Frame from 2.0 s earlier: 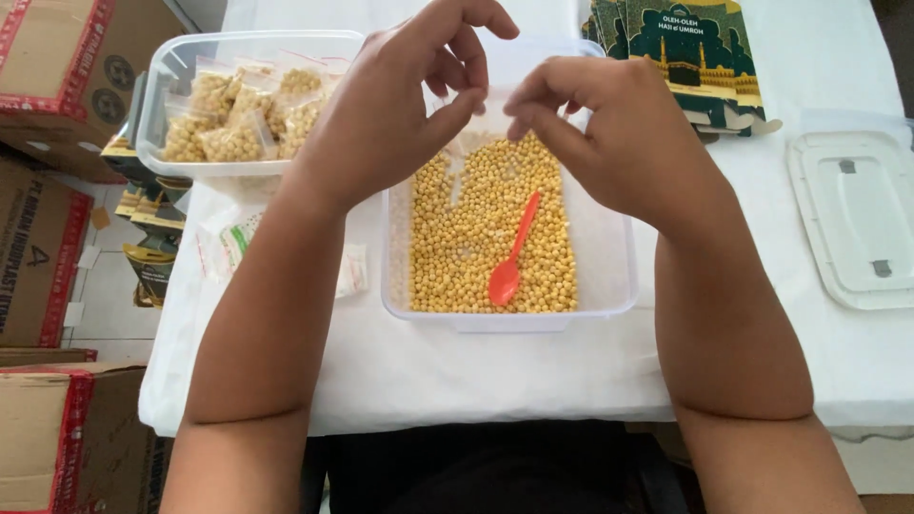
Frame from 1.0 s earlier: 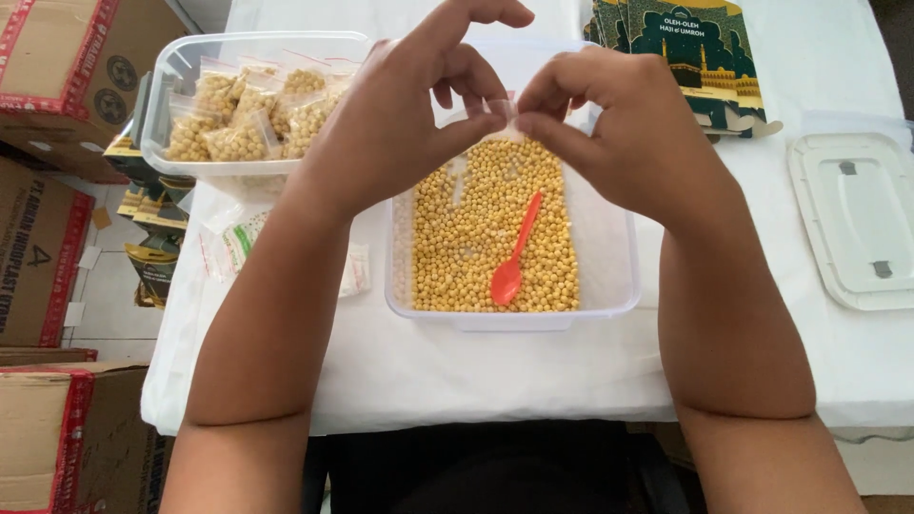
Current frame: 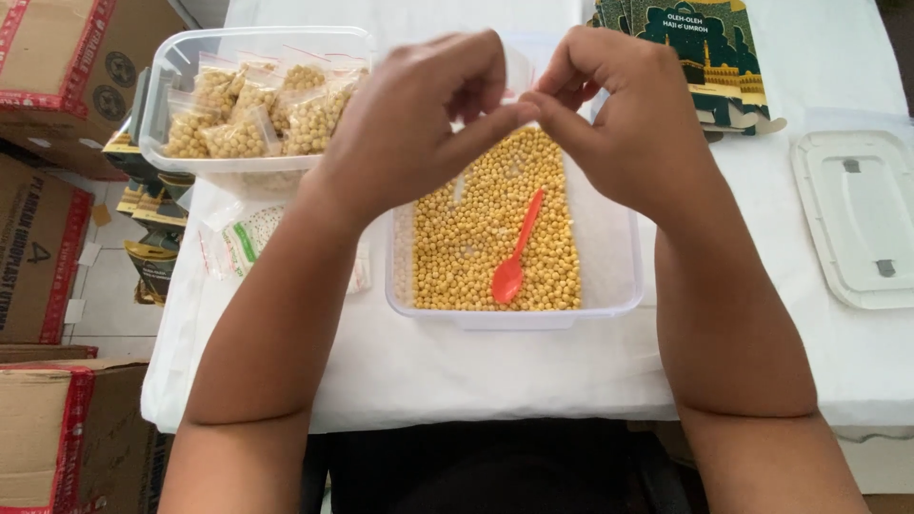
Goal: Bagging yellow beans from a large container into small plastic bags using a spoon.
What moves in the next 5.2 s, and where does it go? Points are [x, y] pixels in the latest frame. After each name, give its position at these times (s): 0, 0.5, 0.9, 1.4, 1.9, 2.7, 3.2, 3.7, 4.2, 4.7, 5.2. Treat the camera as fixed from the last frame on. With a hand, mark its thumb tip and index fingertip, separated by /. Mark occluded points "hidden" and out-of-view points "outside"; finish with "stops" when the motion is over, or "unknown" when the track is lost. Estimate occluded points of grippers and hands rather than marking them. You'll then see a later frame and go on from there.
red plastic spoon: [518, 250] [518, 250] [518, 250] [518, 250] [518, 250] [518, 250] [518, 250] [519, 249] [528, 267] [487, 257] [450, 248]
small clear zip bag: [514, 83] [515, 87] [521, 102] [516, 91] [527, 96] [539, 118] [526, 120] [507, 74] [501, 72] [480, 47] [478, 57]
left hand: [540, 105]/[479, 113] [515, 92]/[493, 133] [513, 103]/[486, 126] [502, 110]/[477, 141] [522, 124]/[509, 99] [550, 115]/[543, 95] [537, 121]/[539, 88] [541, 105]/[524, 52] [532, 103]/[511, 43] [510, 75]/[472, 58] [509, 77]/[473, 71]
right hand: [516, 99]/[549, 108] [511, 110]/[522, 120] [535, 104]/[552, 119] [536, 101]/[557, 113] [543, 89]/[542, 104] [522, 90]/[570, 119] [524, 88]/[566, 118] [533, 220]/[524, 222] [545, 233]/[553, 242] [504, 177]/[504, 170] [506, 245]/[506, 243]

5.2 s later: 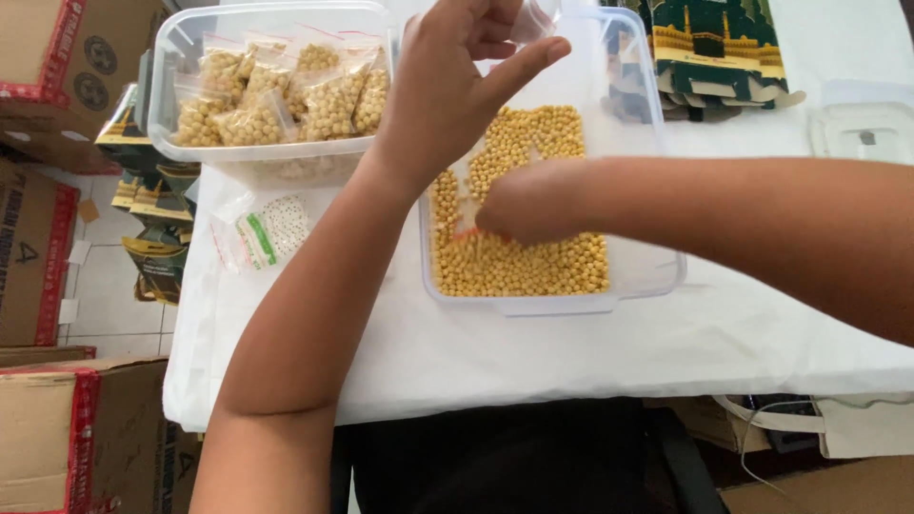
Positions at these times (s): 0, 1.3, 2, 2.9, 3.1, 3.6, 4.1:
red plastic spoon: [476, 231] [526, 262] [649, 126] [667, 46] [670, 31] [544, 240] [555, 212]
small clear zip bag: [530, 23] [533, 50] [548, 70] [556, 84] [556, 84] [538, 34] [530, 33]
left hand: [566, 45]/[521, 40] [568, 68]/[539, 20] [580, 100]/[570, 44] [598, 114]/[573, 64] [590, 107]/[572, 58] [571, 55]/[540, 17] [561, 47]/[530, 17]
right hand: [530, 227]/[529, 224] [542, 243]/[554, 256] [655, 126]/[658, 130] unknown

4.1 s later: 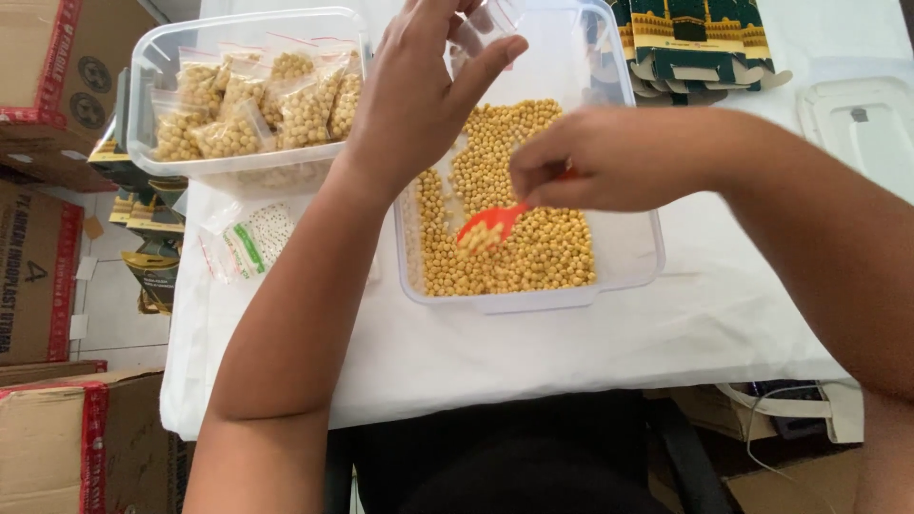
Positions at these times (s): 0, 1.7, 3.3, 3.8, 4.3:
red plastic spoon: [521, 207] hidden [645, 66] [634, 75] [620, 84]
small clear zip bag: [486, 29] [511, 71] [510, 77] [512, 87] [499, 59]
left hand: [516, 41]/[485, 13] [548, 95]/[526, 46] [547, 100]/[529, 52] [549, 115]/[527, 64] [535, 71]/[511, 35]

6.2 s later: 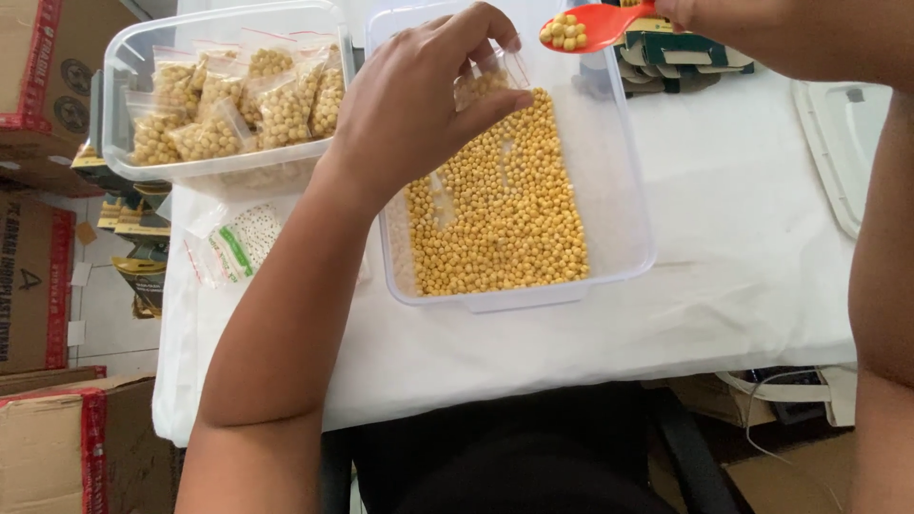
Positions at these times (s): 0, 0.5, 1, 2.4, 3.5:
red plastic spoon: hidden hidden [636, 1] [523, 250] [523, 250]
small clear zip bag: [491, 77] [493, 76] [496, 55] hidden [478, 55]
left hand: [532, 99]/[503, 52] [537, 101]/[504, 52] [522, 69]/[497, 38] [514, 63]/[477, 69] [510, 59]/[486, 61]

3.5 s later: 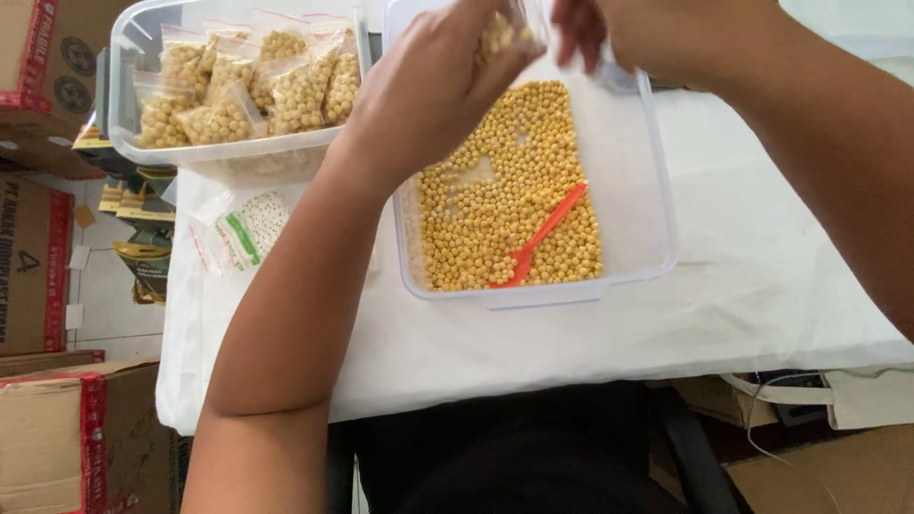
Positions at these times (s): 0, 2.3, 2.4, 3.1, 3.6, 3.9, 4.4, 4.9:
red plastic spoon: [536, 241] hidden hidden [517, 235] stops
small clear zip bag: [501, 36] [530, 53] [525, 33] [503, 37] [519, 15] [525, 21] [535, 36] [505, 12]
left hand: [535, 41]/[508, 43] [576, 73]/[535, 37] [567, 53]/[527, 22] [569, 72]/[505, 10] outside outside outside outside

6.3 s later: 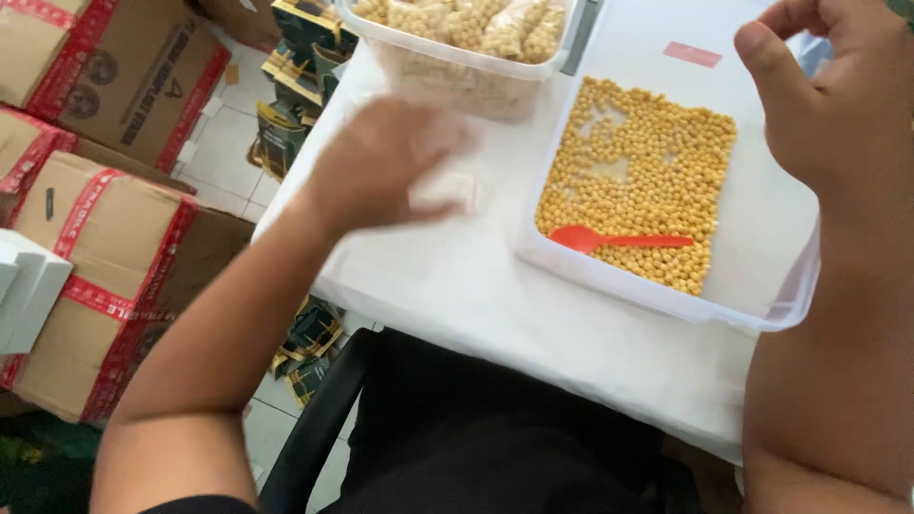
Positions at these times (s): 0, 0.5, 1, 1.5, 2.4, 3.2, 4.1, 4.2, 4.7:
small clear zip bag: hidden [434, 187] [556, 129] [803, 13] [810, 23] [803, 36] [807, 56] [807, 59] [817, 48]
left hand: [464, 186]/[469, 123] [433, 208]/[424, 210] unknown
right hand: [751, 32]/[759, 37] [725, 44]/[749, 50] [738, 81]/[758, 63] [832, 17]/[820, 53] [803, 53]/[817, 86] [794, 50]/[816, 53] [825, 18]/[838, 53] [835, 17]/[833, 53] [805, 17]/[833, 76]

